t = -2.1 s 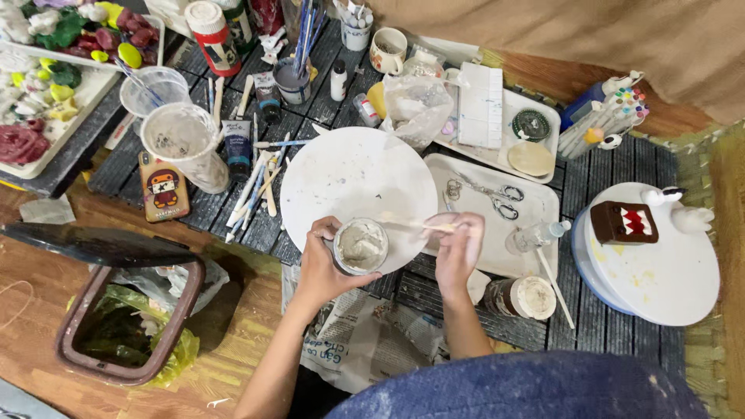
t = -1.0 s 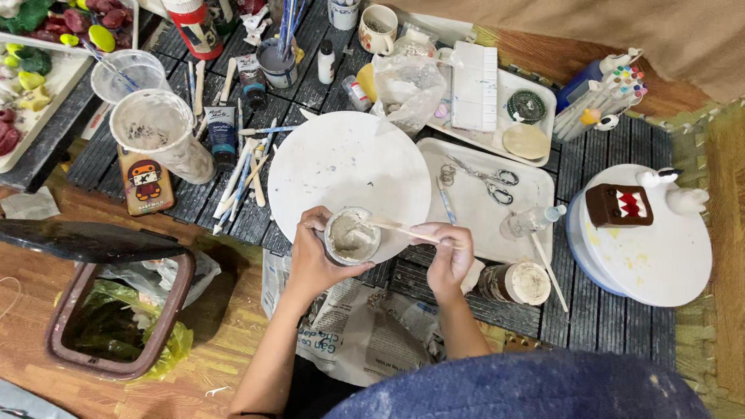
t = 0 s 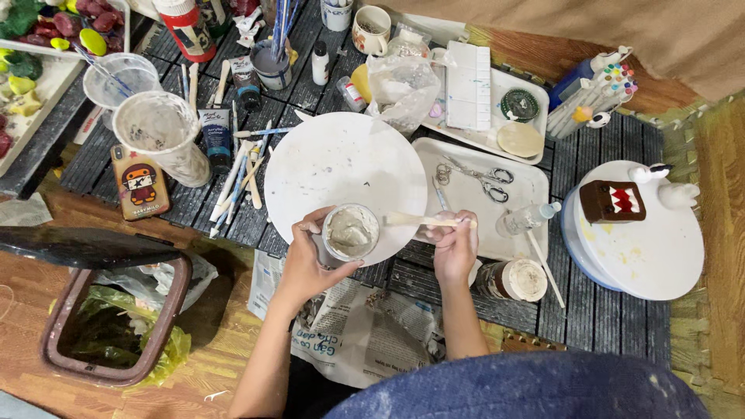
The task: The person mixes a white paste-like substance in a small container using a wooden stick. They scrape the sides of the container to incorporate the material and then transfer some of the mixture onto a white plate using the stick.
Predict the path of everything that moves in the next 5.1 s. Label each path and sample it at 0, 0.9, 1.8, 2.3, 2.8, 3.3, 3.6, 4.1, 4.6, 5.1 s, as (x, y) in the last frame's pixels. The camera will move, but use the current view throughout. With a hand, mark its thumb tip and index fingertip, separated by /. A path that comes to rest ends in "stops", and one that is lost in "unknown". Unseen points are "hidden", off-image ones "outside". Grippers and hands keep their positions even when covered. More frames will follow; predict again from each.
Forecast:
flat wooden spatula stick: (421, 220) (414, 244) (416, 258) (417, 229) (414, 222) (402, 219) (429, 212) (393, 222) (414, 221) (386, 226)
left hand: (362, 261)/(318, 226) (357, 259)/(316, 232) (362, 260)/(319, 230) (365, 262)/(314, 217) (365, 268)/(313, 209) stops
right hand: (468, 220)/(456, 218) (446, 264)/(442, 255) (457, 269)/(449, 265) (453, 234)/(442, 231) (457, 229)/(446, 227) (444, 214)/(435, 215) (468, 211)/(456, 209) (436, 206)/(426, 206) (457, 216)/(450, 207) (419, 237)/(414, 238)

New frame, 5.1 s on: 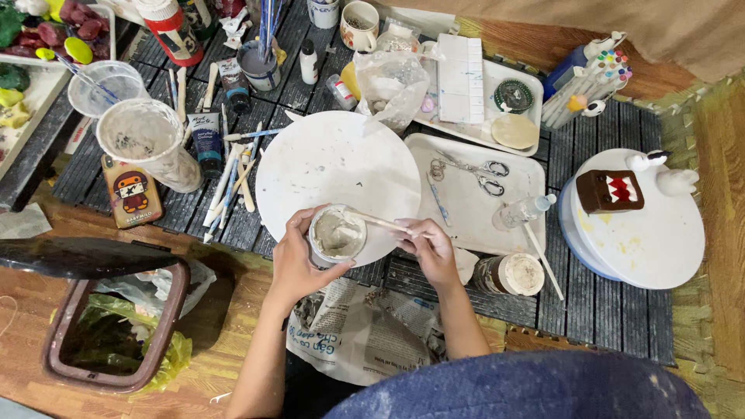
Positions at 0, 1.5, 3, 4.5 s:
flat wooden spatula stick: (382, 222) (388, 218) (400, 229) (397, 232)
right hand: (415, 232)/(411, 233) (430, 219)/(421, 220) (450, 237)/(440, 239) (427, 249)/(424, 245)

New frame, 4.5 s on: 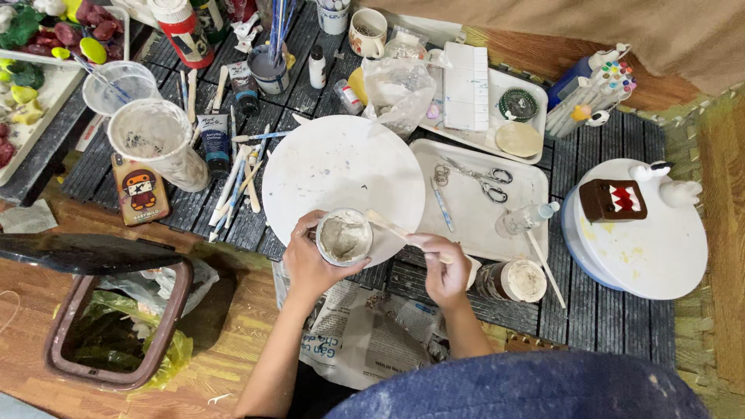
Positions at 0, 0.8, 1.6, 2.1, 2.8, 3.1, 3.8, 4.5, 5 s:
flat wooden spatula stick: (402, 234) (405, 231) (374, 238) (436, 223) (406, 256) (406, 240) (409, 238) (412, 248) (407, 238)
right hand: (431, 251)/(428, 247) (442, 237)/(436, 232) (414, 248)/(413, 249) (462, 235)/(467, 226) (436, 272)/(439, 269) (436, 258)/(442, 257) (435, 245)/(439, 247) (443, 258)/(447, 254) (440, 244)/(441, 237)

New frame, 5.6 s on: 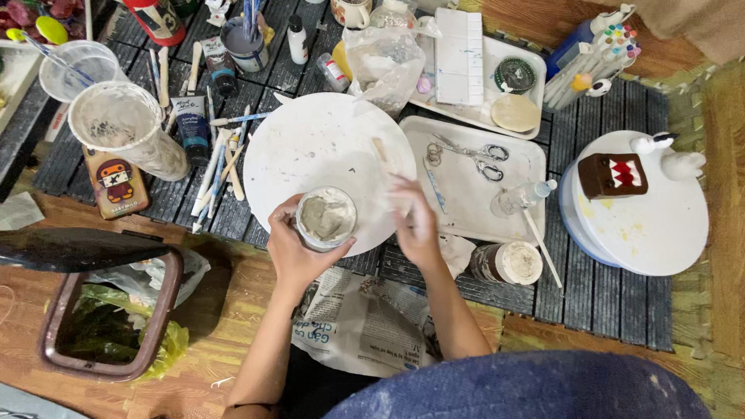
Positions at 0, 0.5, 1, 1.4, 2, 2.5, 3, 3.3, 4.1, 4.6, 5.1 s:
small container of white paste: (326, 218) (335, 195) (336, 199) (330, 196) (314, 196) (321, 200) stops
flat wooden spatula stick: (385, 166) (367, 161) stops
slim wooden sculpting stick: (235, 175) (235, 175) (235, 175) (235, 175) (235, 175) (235, 175) (235, 175) (235, 175) (230, 167) (207, 146) (394, 231)
left hand: (352, 236)/(295, 206) (351, 224)/(316, 170) (355, 227)/(316, 172) (351, 223)/(303, 173) (340, 213)/(282, 176) (241, 219)/(226, 208) (208, 205)/(192, 196) (217, 210)/(203, 203) (222, 180)/(220, 182) (187, 177)/(203, 183) (371, 278)/(372, 271)
right hand: (390, 206)/(391, 197) (347, 216)/(360, 169) (362, 208)/(358, 179) (363, 205)/(362, 199) (370, 203)/(360, 180) (375, 199)/(373, 191) (386, 192)/(382, 172) (379, 189)/(378, 170) (386, 193)/(404, 167) (362, 220)/(365, 202) (402, 250)/(378, 231)

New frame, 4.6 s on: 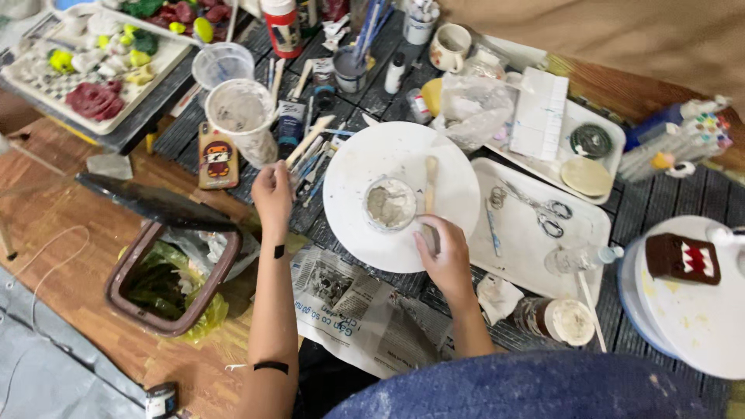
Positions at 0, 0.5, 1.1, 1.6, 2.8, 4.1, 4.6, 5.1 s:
small container of white paste: (390, 204) (390, 204) (394, 209) (386, 221) (395, 222) (388, 220) (388, 221) (394, 224)
slim wooden sculpting stick: (306, 141) (448, 251) (432, 250) (412, 259) (423, 247) (418, 234) (418, 238) (420, 247)
left hand: (280, 162)/(290, 172) (414, 290)/(415, 285) (411, 233)/(361, 174) (397, 243)/(357, 187) (407, 242)/(366, 193) (397, 240)/(341, 185) (396, 240)/(347, 185) (409, 249)/(356, 191)
right hand: (417, 237)/(425, 221) (448, 273)/(429, 250) (432, 267)/(436, 248) (411, 270)/(421, 268) (424, 264)/(423, 263) (418, 248)/(421, 242) (418, 252)/(420, 250) (421, 264)/(422, 255)

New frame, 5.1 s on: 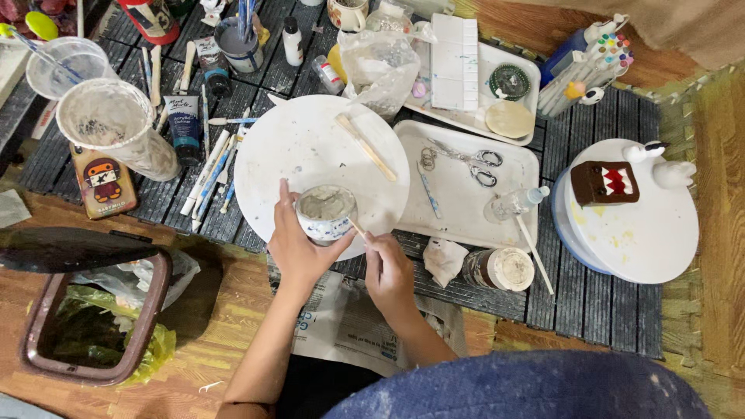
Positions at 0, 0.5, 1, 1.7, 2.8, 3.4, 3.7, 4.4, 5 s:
small container of white paste: (326, 213) (333, 217) (331, 215) (312, 217) (310, 208) (329, 215) (324, 215) (327, 222) (333, 211)
slim wooden sculpting stick: (361, 232) (370, 216) (368, 214) (351, 241) (345, 232) (370, 218) (361, 228) (369, 217) (366, 240)
left hand: (354, 231)/(277, 183) (359, 233)/(285, 186) (354, 229)/(286, 177) (339, 231)/(273, 189) (333, 224)/(262, 185) (352, 235)/(283, 194) (348, 232)/(280, 191) (344, 239)/(278, 206) (344, 234)/(282, 193)
right hand: (369, 245)/(368, 236) (377, 230)/(377, 229) (373, 226)/(372, 222) (355, 252)/(358, 249) (354, 246)/(355, 242) (376, 229)/(378, 225) (371, 239)/(373, 235) (376, 230)/(379, 226) (369, 255)/(369, 246)

